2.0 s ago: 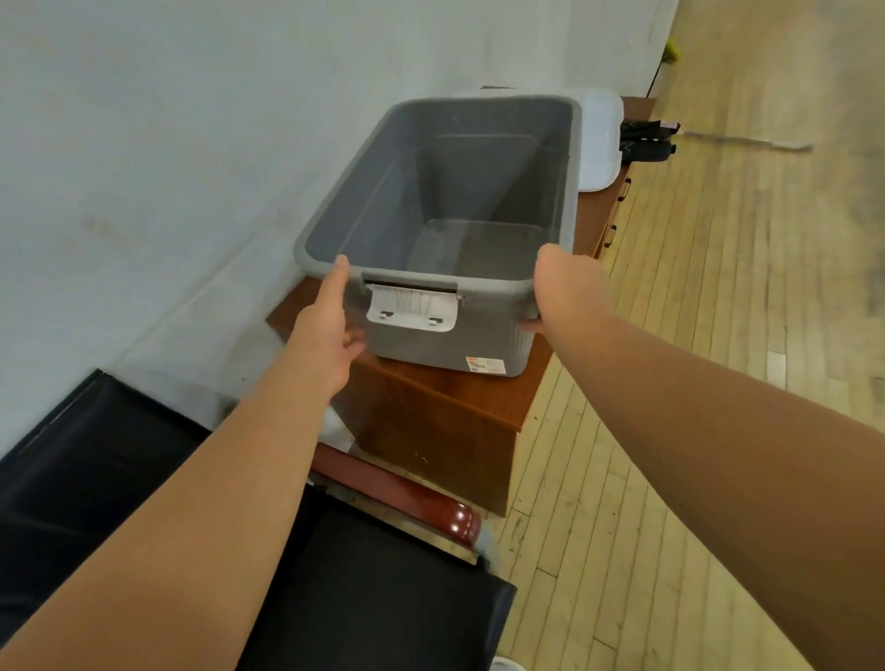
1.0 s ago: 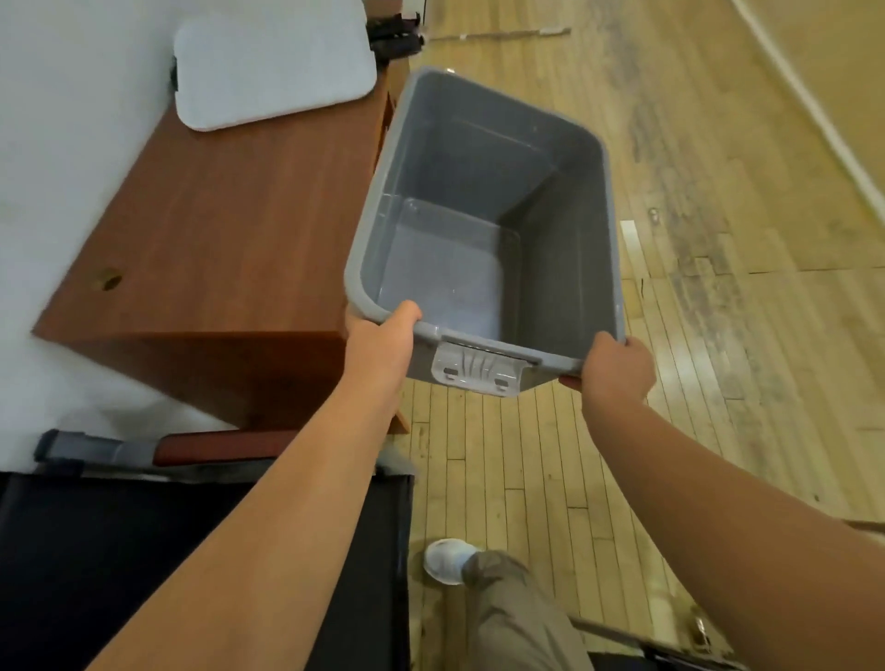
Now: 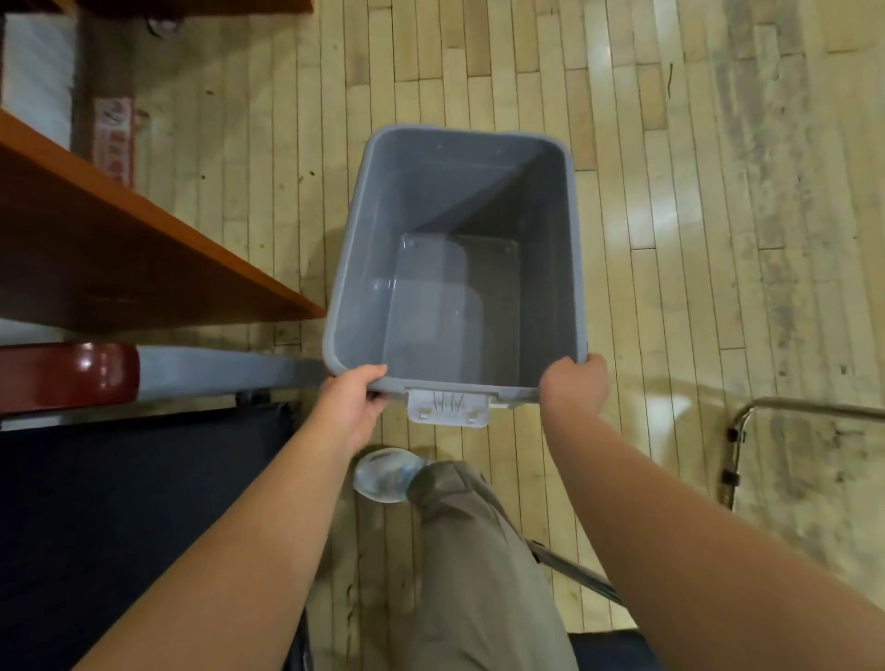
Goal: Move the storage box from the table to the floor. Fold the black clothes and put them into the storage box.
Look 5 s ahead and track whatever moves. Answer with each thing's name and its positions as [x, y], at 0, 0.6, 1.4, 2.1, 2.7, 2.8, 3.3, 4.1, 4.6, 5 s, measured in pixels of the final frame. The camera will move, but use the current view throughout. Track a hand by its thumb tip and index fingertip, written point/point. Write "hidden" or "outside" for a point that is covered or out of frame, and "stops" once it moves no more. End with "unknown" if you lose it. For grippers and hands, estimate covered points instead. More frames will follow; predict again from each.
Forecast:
gray plastic storage box: [459, 270] [450, 319] [360, 248] stops
left hand: [386, 373]/[371, 358] [384, 464]/[381, 462] outside outside outside outside outside outside outside unknown
right hand: [572, 363]/[573, 358] [513, 385]/[517, 391] outside outside outside outside outside outside outside outside

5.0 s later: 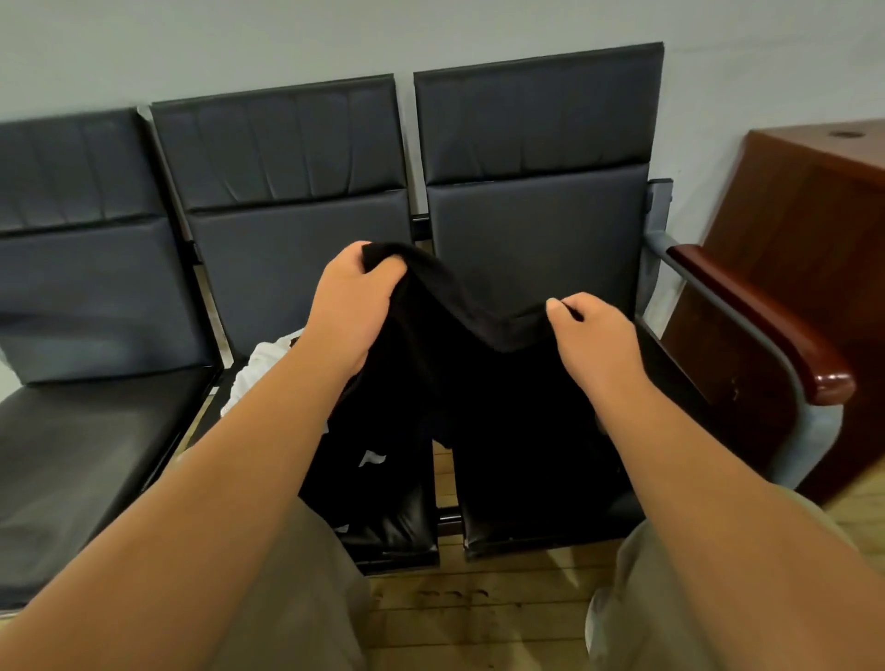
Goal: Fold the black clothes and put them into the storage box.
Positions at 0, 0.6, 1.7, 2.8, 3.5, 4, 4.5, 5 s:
black tank top: [491, 401] [505, 402] [554, 440] [563, 460] [573, 459] [567, 462] stops
left hand: [402, 259]/[409, 259] [502, 297]/[501, 308] [513, 418]/[502, 417] [479, 427]/[475, 418] [510, 363]/[500, 368] [507, 371]/[484, 380] [503, 385]/[480, 369] [511, 381]/[489, 360]
right hand: [551, 297]/[551, 321] [527, 308]/[519, 325] [583, 391]/[602, 381] [710, 320]/[700, 325] [697, 337]/[687, 333] [643, 331]/[640, 336] [607, 358]/[621, 330] [590, 372]/[611, 351]

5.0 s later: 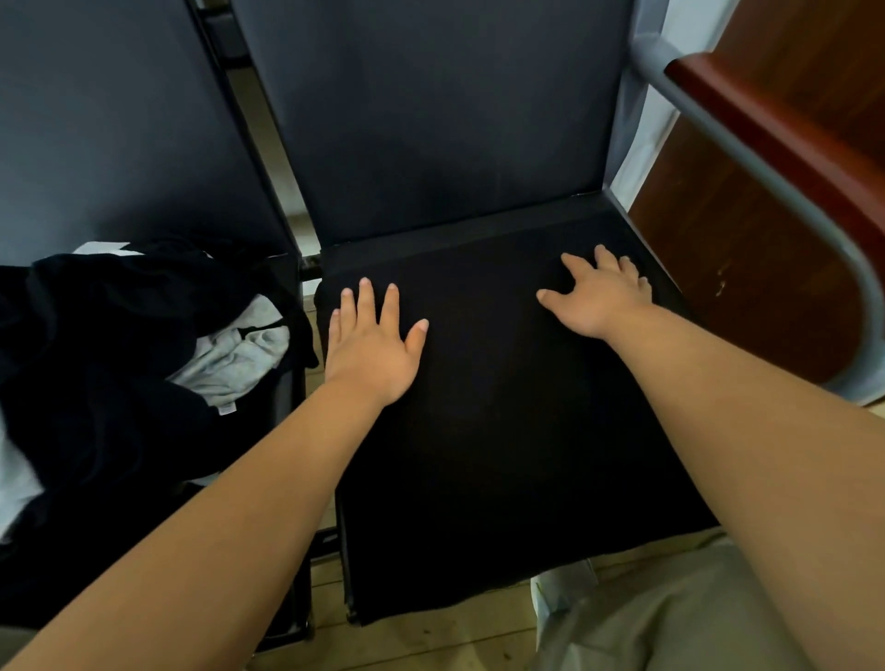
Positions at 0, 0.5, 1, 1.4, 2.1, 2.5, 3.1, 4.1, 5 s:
black tank top: [505, 408] [500, 391] [498, 389] [502, 394] [490, 427] [490, 427] [497, 427] [495, 415] [503, 409]
left hand: [421, 319]/[387, 284] [414, 288]/[383, 256] [422, 314]/[387, 280] [427, 319]/[386, 286] [480, 622]/[480, 631] [520, 641]/[495, 634] [522, 599]/[505, 633] [517, 554]/[519, 499] [491, 538]/[501, 479]
right hand: [539, 290]/[571, 251] [543, 262]/[567, 232] [521, 284]/[537, 248] [537, 280]/[553, 244] [646, 515]/[669, 508] [658, 579]/[689, 547] [718, 453]/[734, 480] [702, 442]/[739, 420] [612, 436]/[626, 384]

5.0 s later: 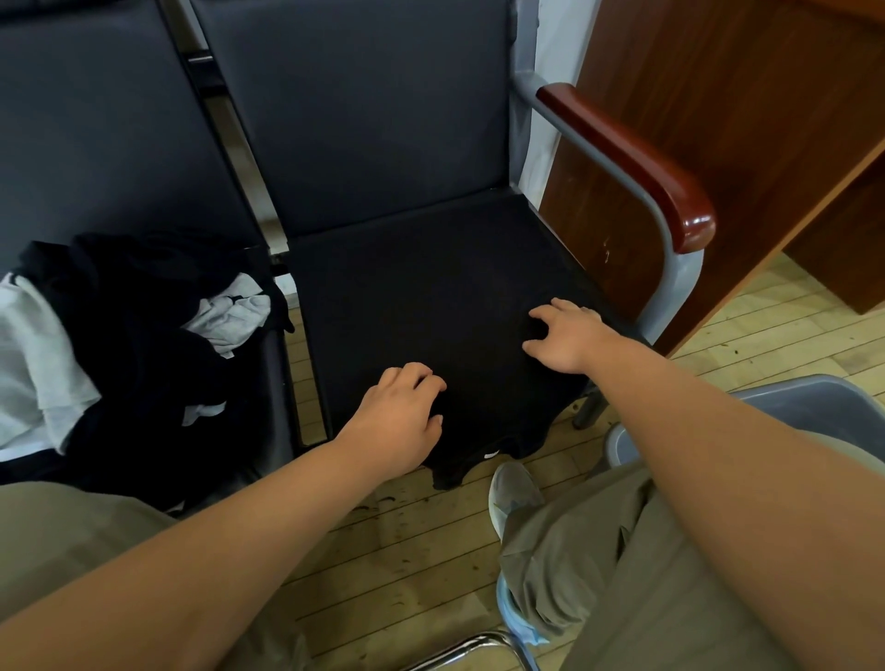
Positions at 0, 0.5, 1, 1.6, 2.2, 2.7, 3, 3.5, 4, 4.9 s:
black tank top: [442, 325] [439, 331] [442, 337] [442, 331] [437, 279] [436, 281] [437, 280] [431, 277] [422, 285] [451, 343]
left hand: [442, 411]/[446, 374] [478, 473]/[474, 496] [462, 488]/[449, 480] [451, 430]/[447, 441] [401, 277]/[390, 261] [356, 240]/[358, 255] [378, 285]/[370, 271] [370, 336]/[361, 329] [326, 340]/[305, 325] [411, 314]/[417, 301]
right hand: [522, 342]/[532, 311] [549, 387]/[549, 411] [554, 440]/[565, 432] [563, 365]/[573, 371] [483, 261]/[483, 270] [494, 197]/[494, 219] [502, 245]/[499, 250] [527, 280]/[539, 266] [520, 264]/[523, 244] [481, 292]/[487, 295]

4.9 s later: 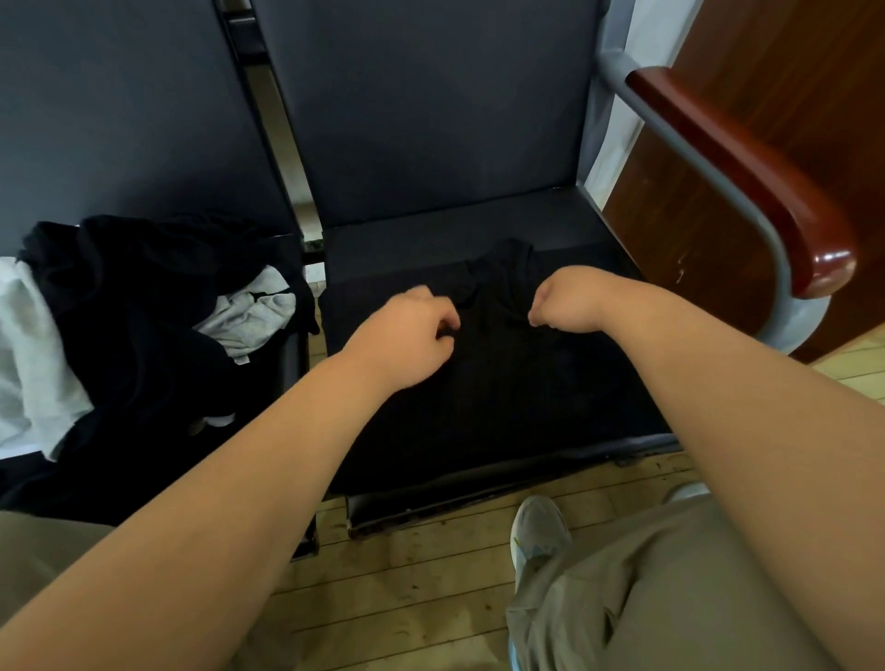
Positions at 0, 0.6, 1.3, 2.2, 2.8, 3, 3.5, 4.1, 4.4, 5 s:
black tank top: [491, 374] [481, 367] [437, 377] [418, 385] [495, 343] [513, 337] [500, 356] [457, 352] [458, 340] [456, 348]
left hand: [449, 337]/[457, 322] [381, 248]/[383, 247] [344, 412]/[320, 425] [340, 435]/[332, 434] [463, 408]/[450, 387] [505, 392]/[490, 387] [455, 427]/[440, 339] [519, 450]/[504, 415] [512, 415]/[495, 386] [487, 425]/[487, 405]
right hand: [533, 316]/[539, 319] [517, 253]/[519, 266] [371, 296]/[376, 311] [321, 308]/[288, 278] [442, 239]/[441, 218] [462, 243]/[454, 230] [490, 261]/[485, 267] [543, 281]/[554, 279] [519, 280]/[539, 287] [532, 253]/[531, 260]

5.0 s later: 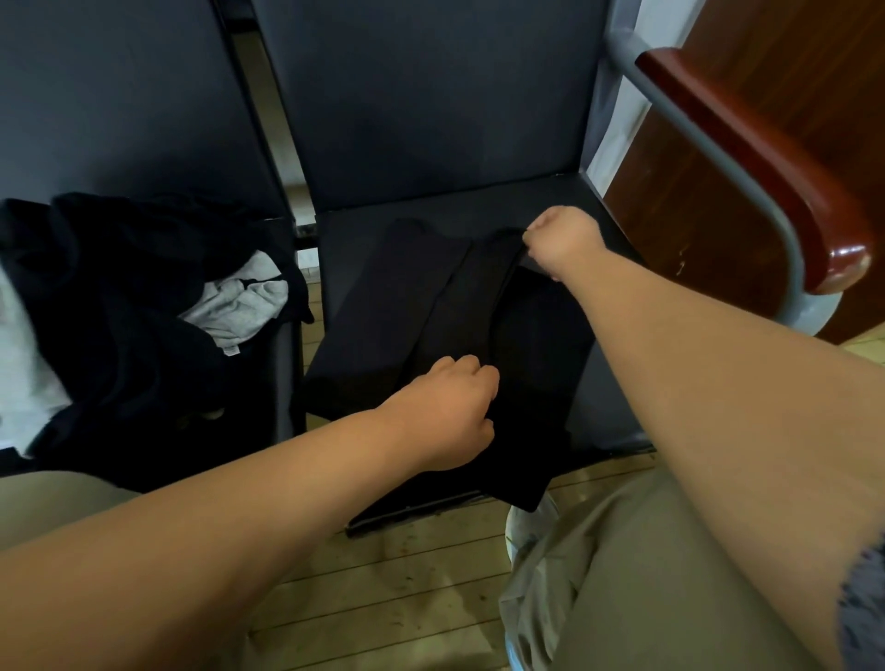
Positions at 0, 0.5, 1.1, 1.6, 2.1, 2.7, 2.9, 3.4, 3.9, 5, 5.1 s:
black tank top: [456, 339] [459, 348] [448, 341] [426, 305] [392, 327] [388, 336] [408, 339] [410, 324] [410, 318] [430, 349] [429, 349]
left hand: [490, 419]/[490, 399] [561, 522]/[570, 457] [507, 479]/[564, 464] [423, 380]/[455, 366] [303, 376]/[315, 355] [326, 371]/[308, 346] [372, 393]/[330, 351] [369, 324]/[382, 317] [389, 340]/[377, 330] [390, 327]/[367, 305] [391, 329]/[356, 294]
right hand: [536, 241]/[534, 249] [580, 307]/[596, 280] [556, 275]/[556, 270] [501, 224]/[488, 215] [428, 217]/[426, 195] [423, 306]/[399, 317] [444, 343]/[430, 355] [411, 420]/[415, 330] [440, 339]/[436, 337] [445, 324]/[451, 306] [447, 324]/[456, 303]

